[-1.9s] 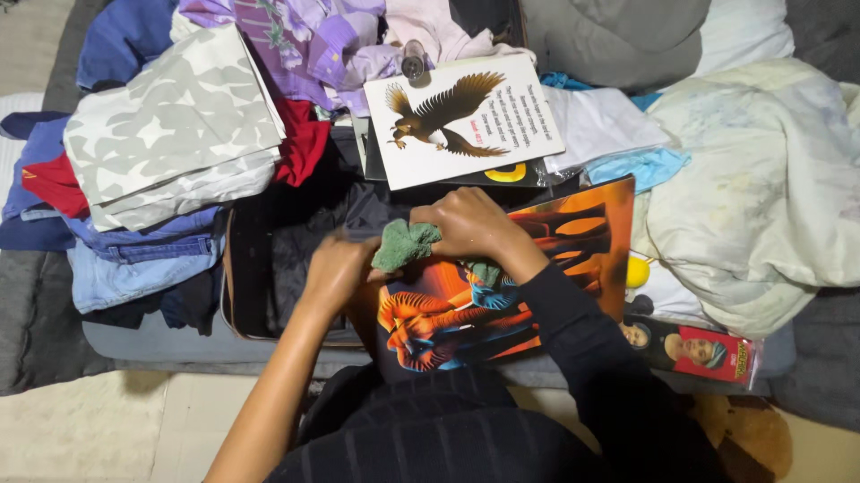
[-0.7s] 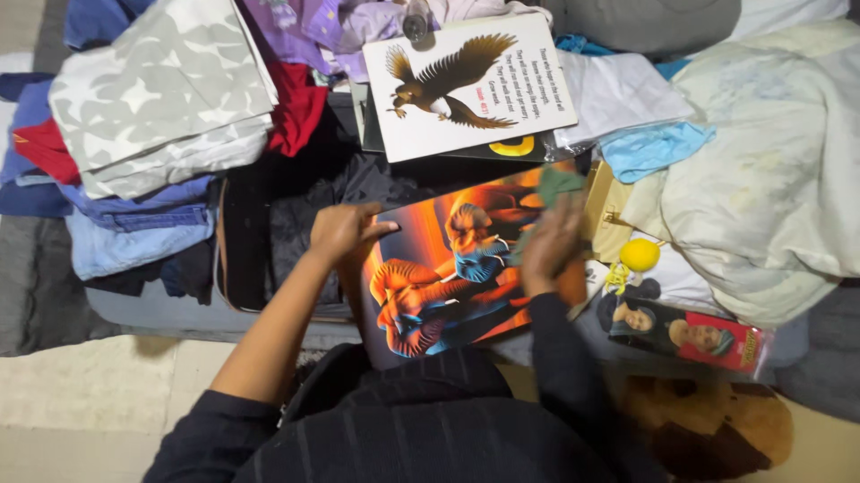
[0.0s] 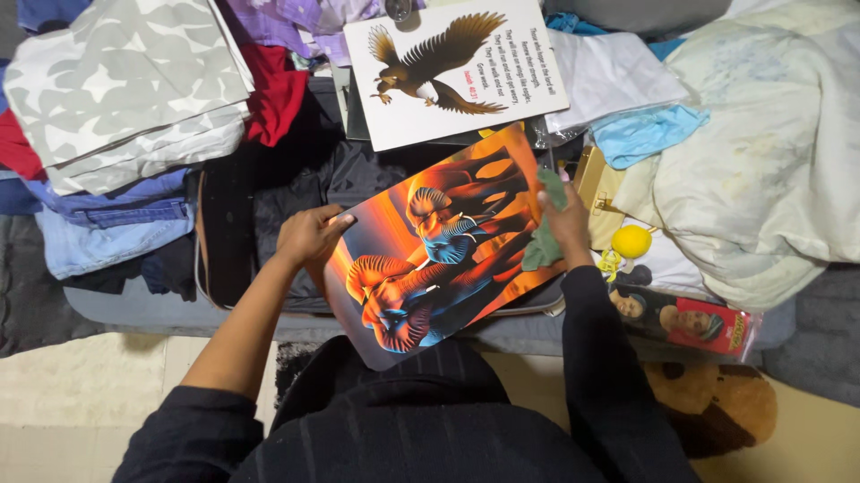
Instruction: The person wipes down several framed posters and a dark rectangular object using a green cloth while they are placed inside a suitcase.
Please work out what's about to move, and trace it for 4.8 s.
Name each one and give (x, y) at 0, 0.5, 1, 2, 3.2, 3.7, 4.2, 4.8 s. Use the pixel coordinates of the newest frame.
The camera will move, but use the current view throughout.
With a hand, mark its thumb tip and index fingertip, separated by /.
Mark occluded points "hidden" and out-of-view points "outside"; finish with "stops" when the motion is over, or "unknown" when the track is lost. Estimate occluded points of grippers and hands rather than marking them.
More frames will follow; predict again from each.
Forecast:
orange elephant poster: (441, 247) (384, 238) (393, 248) (343, 217) (394, 277) (387, 270) (335, 287) (331, 302)
green cloth: (546, 217) (489, 203) (394, 192) (521, 215) (461, 111) stops
left hand: (349, 221)/(343, 218) (358, 143)/(365, 142) (369, 154)/(376, 157) (237, 145)/(250, 163) (437, 234)/(422, 235) (417, 250)/(424, 208) (312, 280)/(254, 221) (265, 329)/(239, 299)
right hand: (544, 193)/(558, 179) (482, 142)/(495, 138) (409, 203)/(389, 185) (540, 199)/(535, 196) (426, 215)/(407, 242) (430, 215)/(413, 224) (389, 264)/(363, 237) (415, 294)/(395, 288)

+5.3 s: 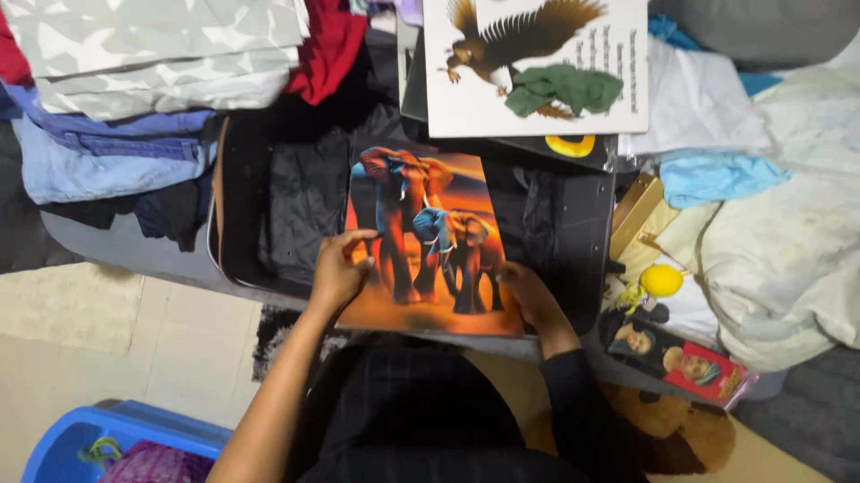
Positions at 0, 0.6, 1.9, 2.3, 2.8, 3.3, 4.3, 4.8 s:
orange elephant poster: (427, 241) (454, 252) (486, 241) (486, 232) (498, 223) (498, 223) (489, 226) (499, 234)
left hand: (372, 266)/(371, 240) (400, 270)/(390, 242) (432, 282)/(422, 254) (434, 275)/(429, 242) (459, 148)/(502, 140) (449, 145)/(490, 119) (467, 264)/(491, 232) (469, 295)/(498, 260)
right hand: (499, 276)/(489, 272) (527, 276)/(532, 275) (531, 281)/(541, 278) (484, 289)/(510, 255) (533, 168)/(521, 175) (543, 140)/(533, 166) (447, 276)/(448, 244) (536, 271)/(531, 261)

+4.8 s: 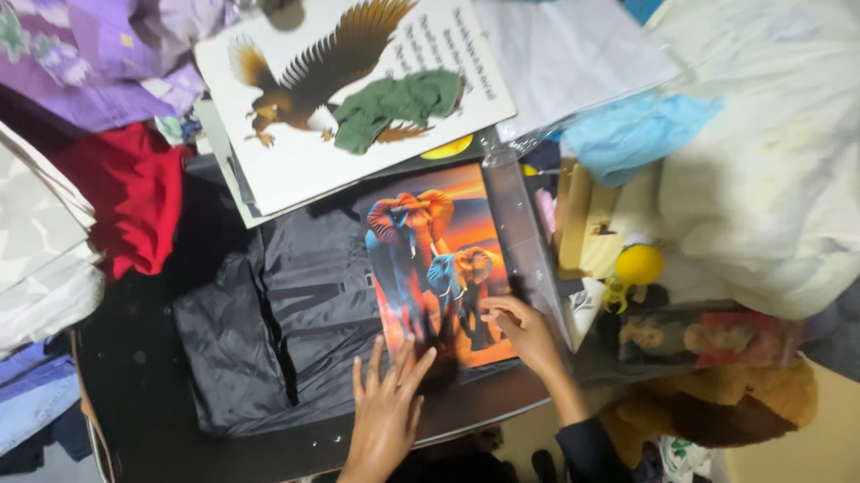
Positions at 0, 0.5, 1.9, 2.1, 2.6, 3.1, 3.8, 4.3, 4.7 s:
green cloth: (395, 109) (395, 109) (395, 109) (395, 109) (395, 109) (395, 109) (375, 100) (203, 245) (290, 333)
white item in clear plastic bag: (571, 60) (571, 60) (717, 133) (724, 144) (446, 371) (185, 328) (220, 274) (292, 275) (331, 310)
left hand: (417, 396)/(430, 346) (440, 374)/(459, 322) (413, 362)/(404, 296) (411, 378)/(376, 298) (203, 304)/(153, 195) (116, 350)/(52, 288) (171, 302)/(130, 259) (236, 303)/(169, 230) (300, 360)/(240, 270)
right hand: (494, 314)/(484, 302) (546, 206)/(552, 180) (782, 136)/(759, 96) (823, 158)/(786, 118) (677, 378)/(633, 399) (465, 257)/(426, 251) (389, 98)/(356, 66) (263, 279)/(222, 236) (333, 298)/(276, 249)

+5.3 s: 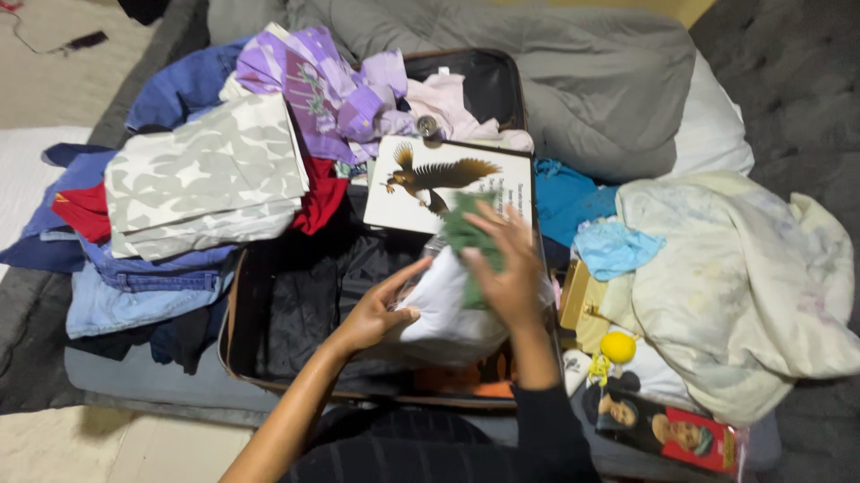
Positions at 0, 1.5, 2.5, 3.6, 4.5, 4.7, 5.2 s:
green cloth: (473, 239) (521, 234) (515, 288) (483, 254) (497, 246) (472, 271) (478, 295)
white item in clear plastic bag: (450, 302) (428, 295) (433, 259) (432, 302) (432, 291) (425, 295) (420, 291)
left hand: (416, 319)/(424, 261) (396, 291)/(392, 244) (359, 252)/(337, 197) (386, 226)/(437, 220) (391, 227)/(449, 227) (385, 229)/(442, 225) (401, 238)/(449, 224)
right hand: (469, 249)/(472, 221) (559, 203)/(538, 207) (497, 261)/(503, 243) (440, 260)/(435, 236) (499, 242)/(501, 232) (478, 251)/(478, 254) (422, 268)/(434, 265)

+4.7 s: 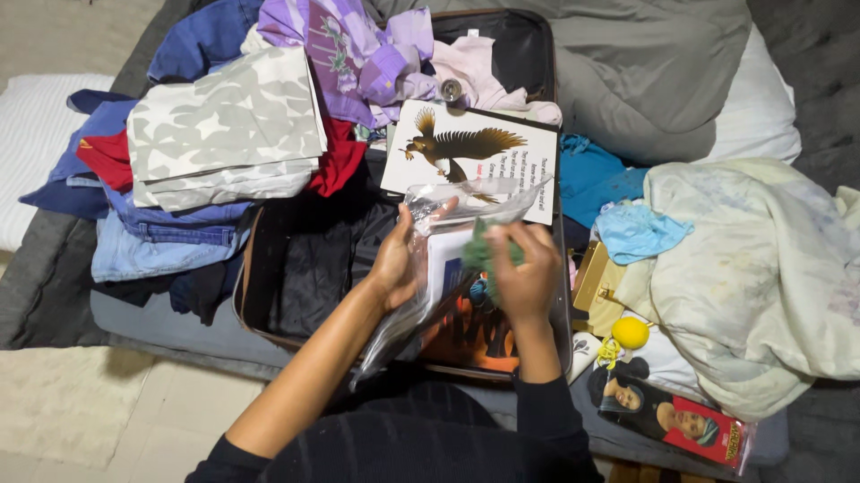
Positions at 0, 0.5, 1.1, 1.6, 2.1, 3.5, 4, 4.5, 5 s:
green cloth: (489, 252) (499, 276) (500, 274) (505, 278) (475, 277) (479, 277) (430, 242) (417, 225) (408, 255)
white item in clear plastic bag: (437, 275) (432, 270) (430, 272) (430, 271) (416, 272) (421, 279) (407, 270) (397, 261) (396, 277)
left hand: (399, 205)/(457, 204) (415, 215)/(465, 203) (413, 220)/(462, 208) (419, 228)/(454, 219) (412, 230)/(417, 194) (377, 263)/(383, 241) (358, 261)/(364, 241) (354, 265)/(360, 248) (351, 264)/(354, 247)
right hand: (494, 232)/(493, 236) (436, 247)/(448, 245) (436, 250)/(444, 239) (420, 256)/(437, 246) (414, 255)/(426, 253) (513, 247)/(503, 246) (436, 253)/(414, 247) (436, 241)/(413, 229) (423, 266)/(399, 242)

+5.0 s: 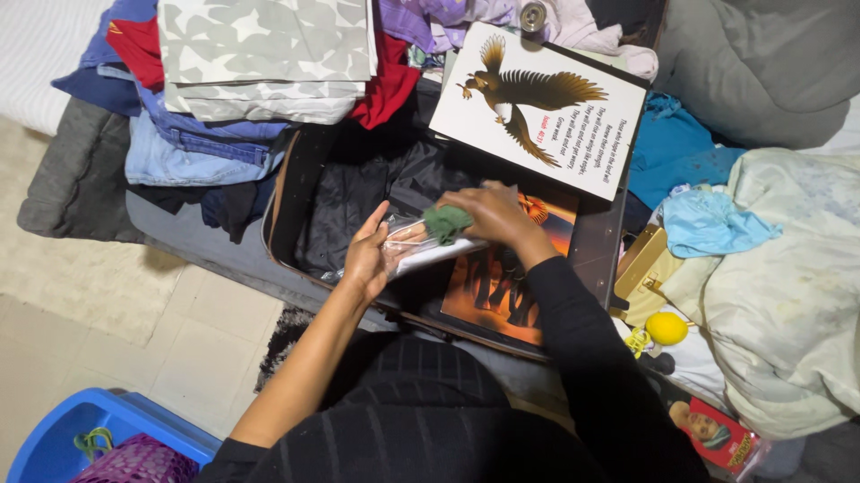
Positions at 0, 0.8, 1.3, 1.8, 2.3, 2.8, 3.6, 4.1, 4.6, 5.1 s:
green cloth: (447, 221) (449, 216) (457, 223) (500, 219) (463, 230) (477, 238) (465, 245) (453, 249) (438, 253) (513, 275)
white item in clear plastic bag: (430, 244) (422, 237) (412, 253) (418, 250) (411, 249) (396, 262) (402, 269) (396, 265) (380, 273) (397, 260)
left hand: (382, 222)/(389, 201) (426, 235)/(431, 189) (408, 233)/(414, 222) (406, 227)/(414, 222) (405, 227)/(412, 222) (449, 263)/(455, 235) (427, 231)/(438, 239) (427, 229)/(436, 241) (431, 232)/(440, 245) (425, 227)/(443, 242)
right hand: (462, 236)/(440, 206) (460, 232)/(439, 205) (468, 251)/(451, 214) (505, 227)/(504, 193) (462, 242)/(461, 210) (470, 246)/(476, 215) (471, 258)/(464, 236) (460, 273)/(450, 248) (445, 274)/(438, 250) (512, 276)/(524, 258)

